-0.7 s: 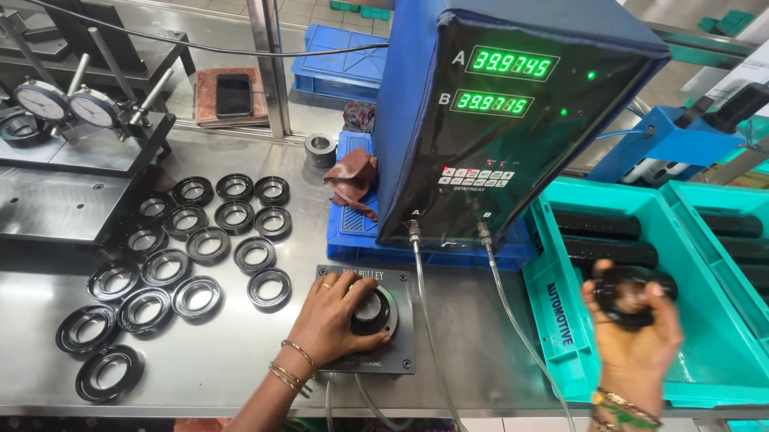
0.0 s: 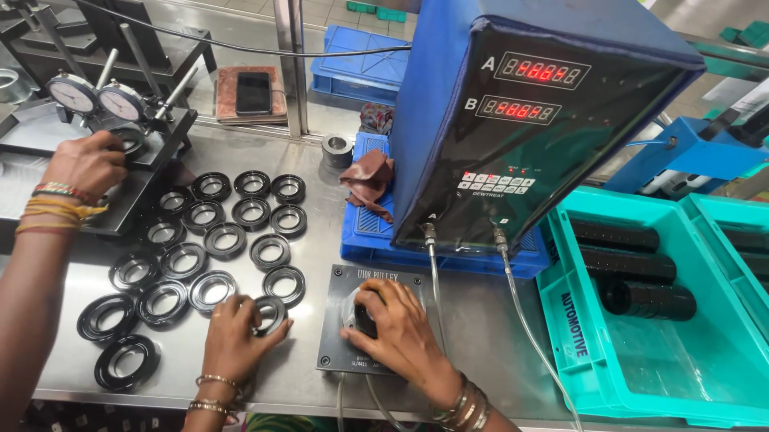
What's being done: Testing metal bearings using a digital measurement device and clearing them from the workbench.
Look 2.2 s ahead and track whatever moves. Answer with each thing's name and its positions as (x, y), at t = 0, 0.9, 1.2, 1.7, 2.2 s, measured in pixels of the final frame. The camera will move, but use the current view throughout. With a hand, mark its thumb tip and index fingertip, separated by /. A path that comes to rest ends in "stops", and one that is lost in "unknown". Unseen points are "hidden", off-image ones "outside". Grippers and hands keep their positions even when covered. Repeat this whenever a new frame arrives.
black metal bearing ring: (267, 316) (198, 319) (198, 319) (198, 319) hidden
black metal bearing ring: (369, 312) (386, 312) (380, 308) (382, 293) (268, 334)
black metal bearing ring: (615, 296) (621, 299) (635, 296) (521, 285) (371, 316)
left hand: (290, 326)/(256, 328) (409, 348)/(397, 291) (372, 343)/(364, 281) (398, 322)/(373, 299) (288, 344)/(252, 339)
right hand: (350, 328)/(362, 295) (614, 299)/(650, 289) (644, 297)/(661, 295) (516, 279)/(515, 262) (350, 333)/(366, 300)

